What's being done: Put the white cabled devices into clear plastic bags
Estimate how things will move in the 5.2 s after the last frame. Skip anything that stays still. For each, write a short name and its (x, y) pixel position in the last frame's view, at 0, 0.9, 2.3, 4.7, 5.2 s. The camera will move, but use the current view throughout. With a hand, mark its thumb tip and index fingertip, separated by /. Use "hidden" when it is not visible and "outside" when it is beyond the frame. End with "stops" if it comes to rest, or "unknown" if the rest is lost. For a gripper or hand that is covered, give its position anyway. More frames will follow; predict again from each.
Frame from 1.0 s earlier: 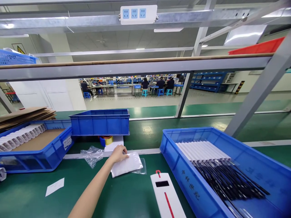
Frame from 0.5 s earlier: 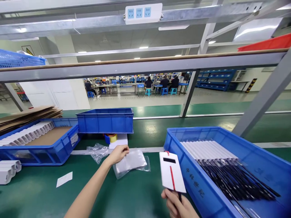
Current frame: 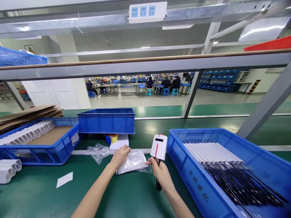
white cabled device with red stripe: (159, 147) (144, 161) (145, 162) hidden hidden
clear plastic bag: (135, 162) (130, 198) (135, 195) (132, 210) (131, 208)
left hand: (129, 151)/(132, 153) (129, 177)/(127, 184) (136, 184)/(134, 189) (136, 191)/(130, 197) (136, 188)/(130, 196)
right hand: (149, 156)/(147, 162) (138, 178)/(143, 189) (138, 183)/(141, 191) unknown

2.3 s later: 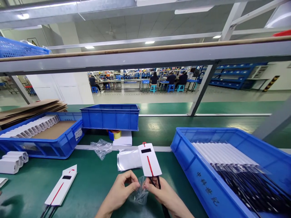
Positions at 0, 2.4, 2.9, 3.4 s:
white cabled device with red stripe: (149, 160) hidden hidden (170, 178)
clear plastic bag: (139, 193) (136, 208) (135, 206) (142, 217)
left hand: (140, 182)/(138, 187) (140, 190)/(133, 195) (140, 187)/(134, 194) (147, 204)/(139, 206)

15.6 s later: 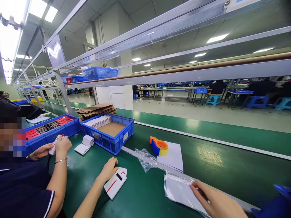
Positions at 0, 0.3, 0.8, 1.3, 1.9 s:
small white paper label: hidden hidden (122, 162) (165, 187) (163, 183)
blue and orange tape dispenser: (159, 147) (158, 145) (167, 139) (179, 214) outside
left hand: (116, 167)/(117, 166) (117, 168)/(118, 170) (120, 156)/(119, 156) (162, 173)/(161, 168) (168, 179)/(171, 180)

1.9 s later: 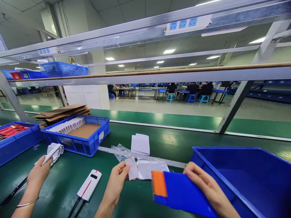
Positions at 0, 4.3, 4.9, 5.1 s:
blue and orange tape dispenser: (180, 191) (137, 142) stops

